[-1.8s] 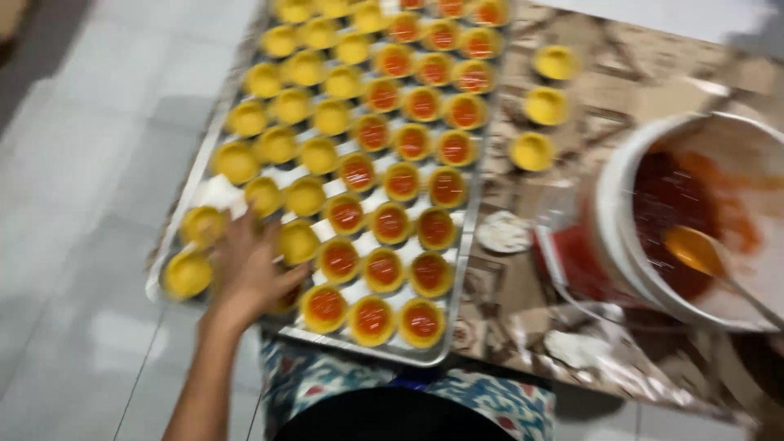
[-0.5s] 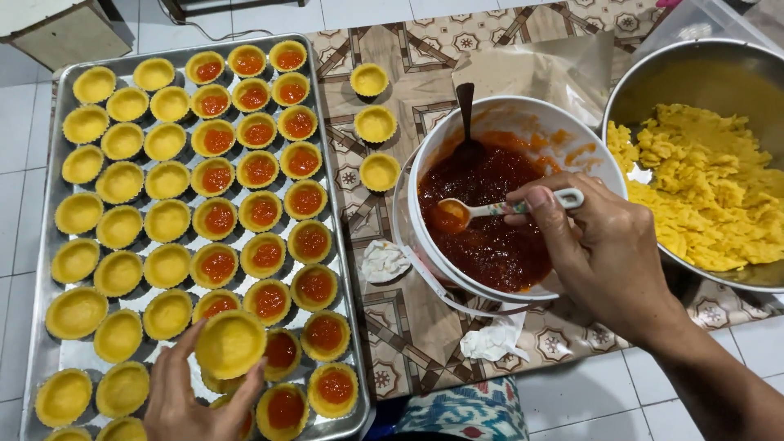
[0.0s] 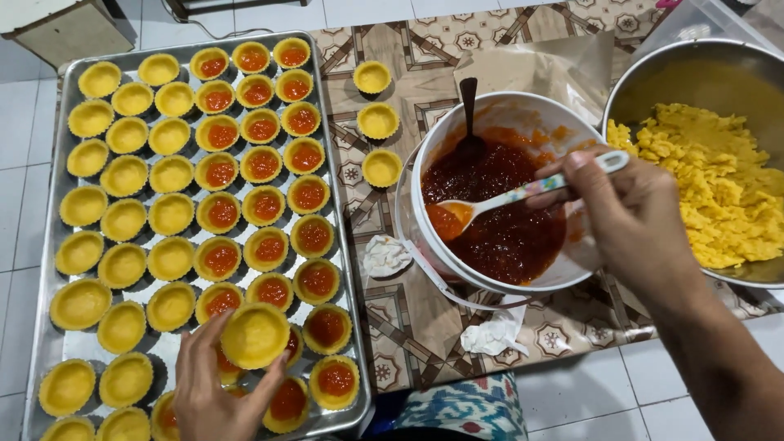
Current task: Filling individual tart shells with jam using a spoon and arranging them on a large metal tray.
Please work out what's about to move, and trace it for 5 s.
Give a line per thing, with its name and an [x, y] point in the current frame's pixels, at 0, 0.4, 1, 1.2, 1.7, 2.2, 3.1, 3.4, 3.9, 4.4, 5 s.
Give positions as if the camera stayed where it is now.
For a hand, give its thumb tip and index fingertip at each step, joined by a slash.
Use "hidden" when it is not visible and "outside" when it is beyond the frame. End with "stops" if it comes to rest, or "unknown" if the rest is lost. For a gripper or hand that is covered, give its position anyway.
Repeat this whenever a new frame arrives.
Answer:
white spoon with floral handle: [521, 194] [577, 178] [528, 212] [517, 219] [544, 193] [520, 199] [530, 195] [529, 204] [594, 185] [625, 160] [527, 328]
yellow tart shell: [255, 336] [331, 299] [366, 290] [366, 288] [373, 288] [371, 290] [380, 287] [393, 285] [413, 276] [411, 278] [402, 279]
left hand: [284, 360]/[223, 313] [365, 340]/[310, 269] [393, 323]/[347, 259] [390, 320]/[346, 259] [398, 326]/[353, 257] [396, 325]/[352, 259] [404, 322]/[362, 254] [417, 320]/[374, 249] [439, 313]/[391, 241] [437, 311]/[389, 241] [432, 314]/[376, 245]
right hand: [571, 163]/[547, 187] [665, 141]/[628, 157] [566, 237]/[557, 219] [558, 238]/[545, 223] [576, 196]/[564, 192] [545, 189]/[533, 190] [591, 157]/[552, 185] [587, 170]/[545, 189] [684, 156]/[651, 177] [783, 140]/[735, 155] [610, 353]/[559, 333]

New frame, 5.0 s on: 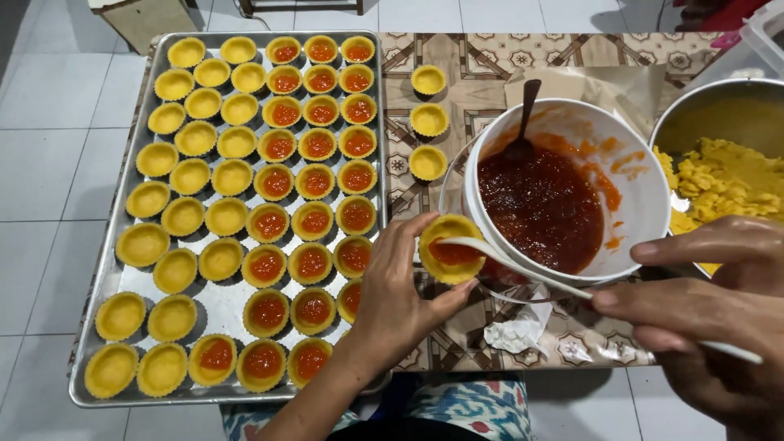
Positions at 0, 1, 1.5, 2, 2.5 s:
white spoon with floral handle: [576, 292] [538, 297] [541, 296] [536, 297] [577, 297]
right hand: [655, 317]/[607, 297] [602, 345]/[561, 303] [600, 341]/[563, 298] [593, 342]/[557, 302] [661, 322]/[612, 311]

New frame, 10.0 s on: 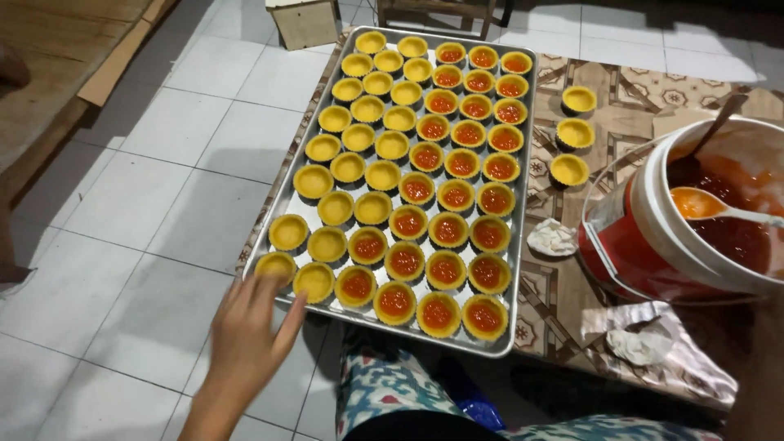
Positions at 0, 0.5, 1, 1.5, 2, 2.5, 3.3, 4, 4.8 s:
white spoon with floral handle: hidden hidden [747, 220] outside outside [783, 204] [783, 200] outside outside
yellow tart shell: [372, 208] [372, 208] [372, 208] [372, 208] [372, 207] [362, 210] [384, 181] [557, 212] [606, 235]
left hand: [303, 302]/[289, 281] [359, 217]/[352, 181] [384, 230]/[364, 191] [386, 227]/[366, 198] [382, 218]/[359, 197] [373, 228]/[347, 200] [400, 211]/[363, 167] [562, 252]/[541, 189] [615, 277]/[589, 216]

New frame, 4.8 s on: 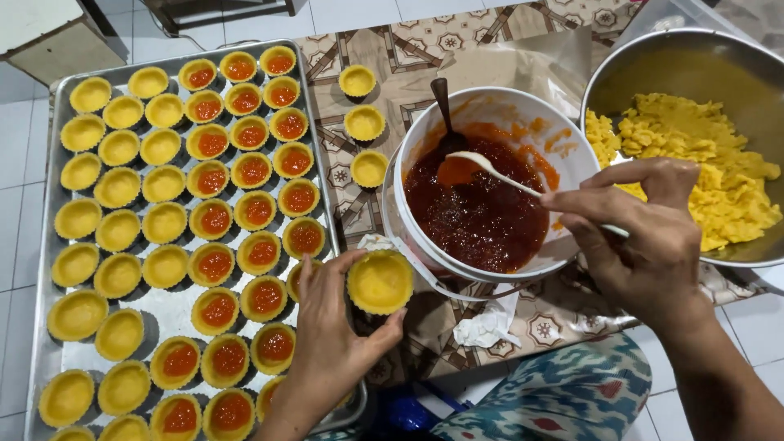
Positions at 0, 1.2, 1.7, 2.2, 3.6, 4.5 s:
white spoon with floral handle: [529, 191] [485, 189] [474, 202] [542, 174] [498, 186] [532, 180]
yellow tart shell: [380, 282] [377, 292] [378, 297] [379, 299] [369, 295] [369, 302]
left hand: [407, 318]/[363, 259] [404, 324]/[362, 268] [405, 326]/[363, 271] [404, 331]/[361, 276] [394, 332]/[351, 272] [396, 336]/[350, 275]
right hand: [562, 217]/[553, 208] [511, 190]/[501, 189] [501, 196]/[484, 200] [623, 145]/[587, 169] [528, 169]/[517, 174] [576, 178]/[553, 185]

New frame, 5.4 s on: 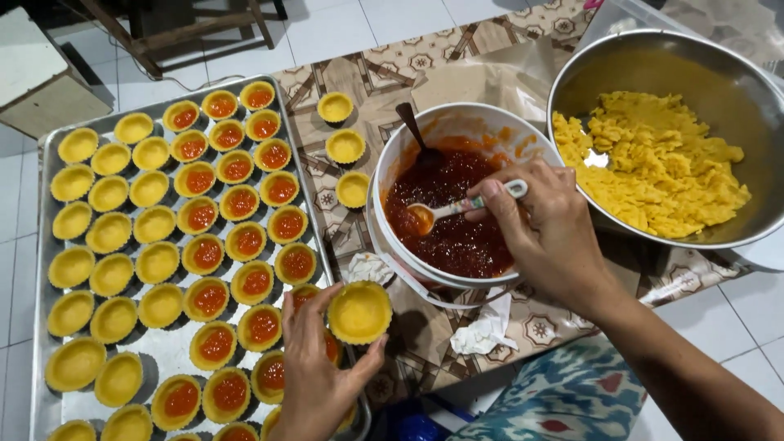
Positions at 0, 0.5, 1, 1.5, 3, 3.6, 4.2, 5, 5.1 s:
white spoon with floral handle: [461, 206] [476, 208] [483, 208] [557, 183] [518, 207] [541, 209] [540, 207] [545, 198] [544, 199]
yellow tart shell: [359, 312] [360, 312] [358, 309] [378, 283] [376, 280] [386, 282] [384, 282] [366, 280] [366, 280]
left hand: [388, 347]/[338, 291] [388, 349]/[338, 291] [385, 335]/[340, 288] [410, 317]/[358, 260] [400, 315]/[349, 256] [415, 317]/[361, 257] [414, 316]/[360, 259] [396, 316]/[340, 257] [397, 315]/[341, 255]
right hand: [484, 192]/[471, 196] [517, 183]/[494, 193] [541, 173]/[507, 193] [644, 158]/[610, 171] [595, 173]/[555, 201] [619, 179]/[582, 204] [619, 178]/[579, 196] [626, 170]/[587, 194] [625, 170]/[586, 194]

